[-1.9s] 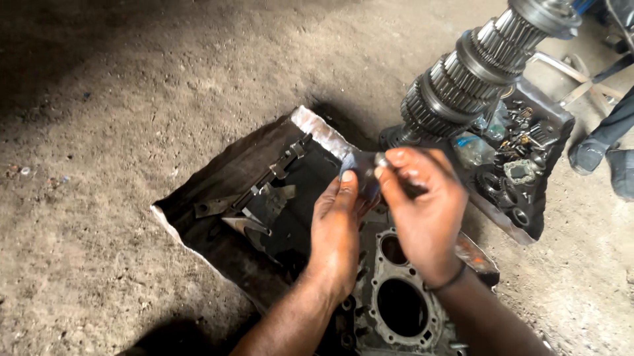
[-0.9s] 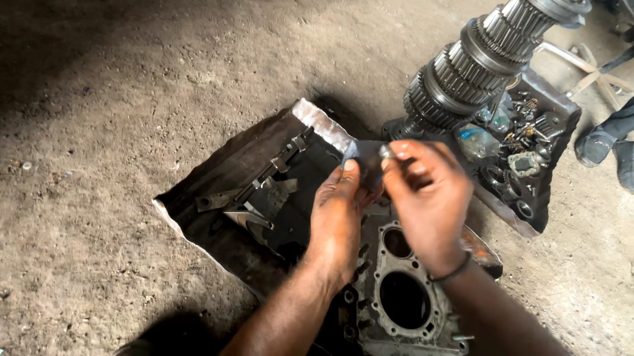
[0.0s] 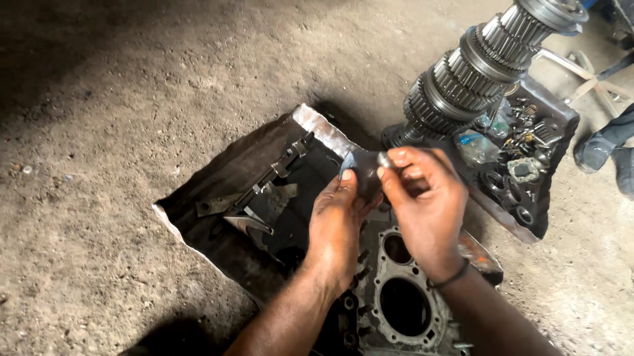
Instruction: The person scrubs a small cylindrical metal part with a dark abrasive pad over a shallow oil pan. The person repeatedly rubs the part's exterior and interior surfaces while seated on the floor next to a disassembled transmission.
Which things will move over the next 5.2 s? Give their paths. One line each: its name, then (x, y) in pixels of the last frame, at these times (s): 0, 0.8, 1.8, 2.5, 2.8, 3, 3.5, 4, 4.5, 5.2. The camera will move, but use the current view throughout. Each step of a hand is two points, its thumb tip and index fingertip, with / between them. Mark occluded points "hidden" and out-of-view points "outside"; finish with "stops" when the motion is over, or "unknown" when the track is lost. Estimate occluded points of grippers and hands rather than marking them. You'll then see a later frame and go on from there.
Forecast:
small cylindrical metal part: (383, 160) (373, 170) (404, 147) (374, 170) (369, 174) (370, 177) (372, 177) (360, 197) (373, 184) (386, 162)
dark abrasive pad: (364, 168) (357, 162) (368, 170) (357, 168) (351, 168) (354, 175) (353, 180) (359, 175) (360, 172) (364, 171)
left hand: (346, 171)/(372, 168) (344, 165)/(370, 166) (344, 169)/(355, 171) (344, 166)/(365, 164) (342, 168)/(361, 163) (344, 166)/(366, 169) (340, 159)/(361, 161) (336, 172)/(365, 161) (343, 172)/(372, 164) (343, 164)/(374, 155)
right hand: (384, 173)/(391, 154) (376, 182)/(380, 164) (417, 157)/(409, 136) (375, 179)/(378, 158) (368, 184)/(370, 158) (368, 187)/(367, 164) (368, 189)/(367, 169) (360, 199)/(358, 173) (371, 181)/(373, 161) (375, 179)/(378, 160)

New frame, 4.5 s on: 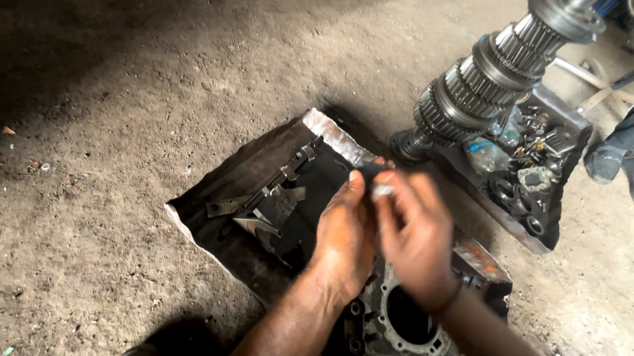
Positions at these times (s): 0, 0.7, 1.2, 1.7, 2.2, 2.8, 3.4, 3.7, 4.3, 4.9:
small cylindrical metal part: (382, 191) (396, 170) (389, 177) (373, 195) (368, 196) (393, 175) (381, 189) (369, 201) (386, 183) (403, 167)
left hand: (352, 178)/(381, 171) (353, 170)/(384, 162) (353, 179)/(380, 171) (350, 176)/(372, 173) (352, 179)/(380, 180) (355, 177)/(380, 178) (353, 178)/(379, 179) (353, 177)/(375, 180) (353, 175)/(381, 178) (347, 176)/(361, 177)
right hand: (381, 187)/(383, 168) (384, 186)/(388, 167) (379, 183)/(382, 170) (373, 197)/(374, 174) (374, 198)/(375, 177) (383, 187)/(386, 173) (382, 191)/(382, 175) (372, 197)/(374, 172) (385, 182)/(388, 163) (412, 185)/(409, 162)

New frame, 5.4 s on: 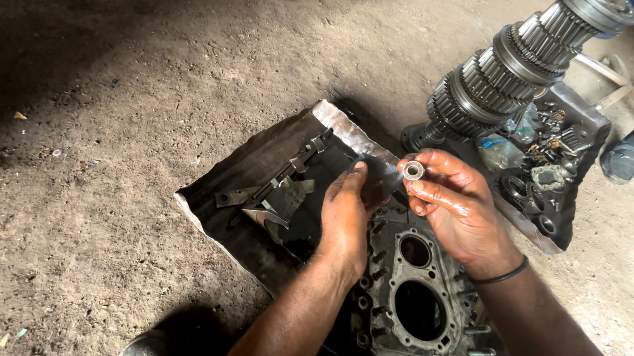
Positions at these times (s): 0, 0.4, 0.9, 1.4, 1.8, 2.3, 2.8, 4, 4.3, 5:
small cylindrical metal part: (413, 170) (409, 169) (398, 172) (391, 185) (402, 172) (415, 188) hidden (366, 196) (366, 188) (369, 190)
dark abrasive pad: (379, 178) (380, 173) (381, 170) (383, 169) (387, 168) (411, 169) hidden (344, 186) stops
left hand: (358, 166)/(376, 168) (366, 166)/(380, 150) (366, 172)/(392, 157) (361, 170)/(389, 158) (370, 171)/(395, 163) (395, 171)/(412, 168) (359, 170)/(372, 171) (332, 183)/(351, 178) (328, 183)/(345, 177) (333, 181)/(351, 174)
right hand: (420, 185)/(420, 161) (415, 185)/(414, 162) (393, 182)/(403, 161) (389, 185)/(393, 168) (392, 177)/(395, 163) (392, 205)/(399, 188) (356, 195)/(363, 183) (373, 188)/(377, 170) (371, 192)/(375, 172) (371, 185)/(375, 171)

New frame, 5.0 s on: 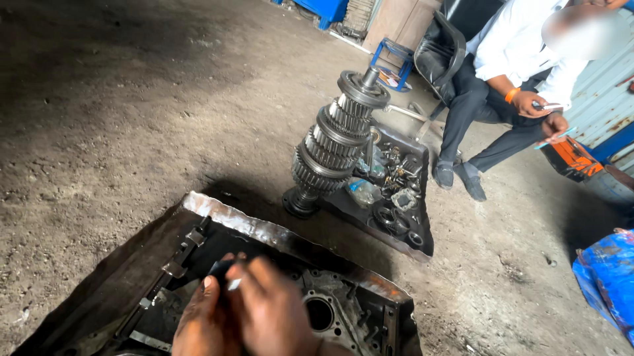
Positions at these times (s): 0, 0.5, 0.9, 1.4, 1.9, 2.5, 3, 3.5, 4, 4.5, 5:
small cylindrical metal part: (234, 284) (241, 266) (229, 281) (220, 294) (238, 274) (227, 280) (234, 278) (242, 272) (243, 253) (264, 259) (242, 298)
dark abrasive pad: (223, 272) (226, 271) (221, 267) (223, 270) (224, 273) (229, 254) (236, 256) (236, 254) (231, 253) (207, 256) (198, 262)
left hand: (208, 277)/(230, 260) (207, 277)/(229, 258) (204, 275)/(226, 258) (204, 278)/(227, 258) (205, 277)/(227, 257) (209, 267)/(231, 250) (218, 266)/(238, 255) (218, 266)/(237, 257) (213, 263)/(232, 251) (176, 256)/(190, 248) (172, 258)/(186, 248)
right hand: (235, 277)/(236, 261) (232, 273)/(236, 258) (233, 282)/(235, 262) (230, 284)/(226, 262) (234, 274)/(236, 259) (235, 274)/(234, 256) (241, 271)/(238, 249) (245, 271)/(245, 252) (238, 266)/(238, 246) (251, 262)/(250, 251) (249, 300)/(243, 294)

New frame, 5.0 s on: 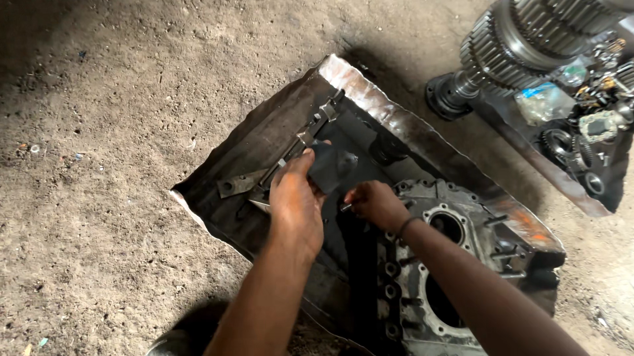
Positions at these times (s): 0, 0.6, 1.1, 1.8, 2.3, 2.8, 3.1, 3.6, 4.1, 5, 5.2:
small cylindrical metal part: (348, 207) (345, 194) (343, 182) (425, 216) (458, 232) (460, 224) (465, 205) (477, 206) (494, 209) stops
dark abrasive pad: (332, 166) (325, 173) (311, 165) (395, 209) (409, 217) (435, 224) (446, 229) (458, 239) (466, 242) (458, 240) (456, 238)
left hand: (306, 152)/(321, 145) (300, 160)/(308, 157) (285, 153)/(292, 149) (384, 190)/(396, 187) (397, 199)/(409, 195) (415, 208)/(434, 197) (429, 195)/(444, 203) (449, 209)/(467, 206) (476, 236)/(485, 195) (477, 237)/(481, 193) (470, 233)/(480, 195)
right hand: (354, 212)/(349, 203) (358, 199)/(355, 190) (347, 196)/(339, 180) (437, 227)/(424, 199) (462, 248)/(453, 219) (468, 239)/(453, 211) (470, 228)/(465, 201) (490, 232)/(496, 194) (502, 230)/(510, 189) (504, 231)/(510, 193) (502, 232)/(504, 192)

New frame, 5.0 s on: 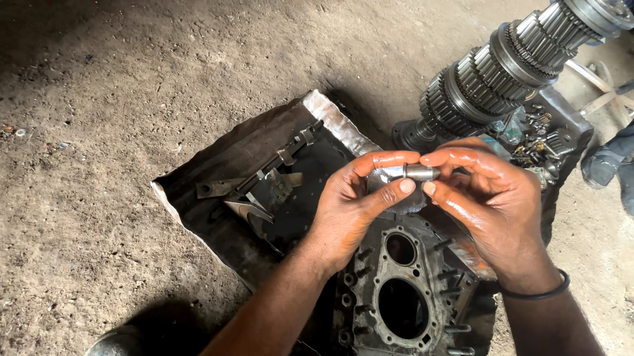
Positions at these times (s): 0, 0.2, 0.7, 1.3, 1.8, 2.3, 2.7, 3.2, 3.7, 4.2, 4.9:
small cylindrical metal part: (421, 172) (419, 172) (411, 177) (387, 158) (373, 150) (383, 160) (390, 165) (385, 163) (381, 161) (376, 159) hidden
dark abrasive pad: (398, 193) (397, 192) (402, 197) (389, 185) (392, 184) (421, 168) (425, 170) (404, 176) (404, 174) (413, 144) (389, 179)
left hand: (409, 187)/(413, 161) (405, 186)/(412, 163) (399, 181)/(413, 161) (373, 164)/(393, 155) (360, 154)/(381, 157) (377, 169)/(380, 158) (382, 172)/(396, 163) (357, 158)/(386, 157) (361, 154)/(388, 157) (352, 148)/(387, 162) (370, 152)/(392, 171)
right hand: (429, 190)/(430, 160) (428, 191)/(427, 160) (430, 190)/(421, 165) (428, 161)/(418, 157) (410, 172)/(411, 167) (415, 165)/(419, 144) (415, 168)/(423, 149) (390, 172)/(403, 141) (395, 167)/(400, 139) (418, 151)/(422, 123) (381, 183)/(385, 157)

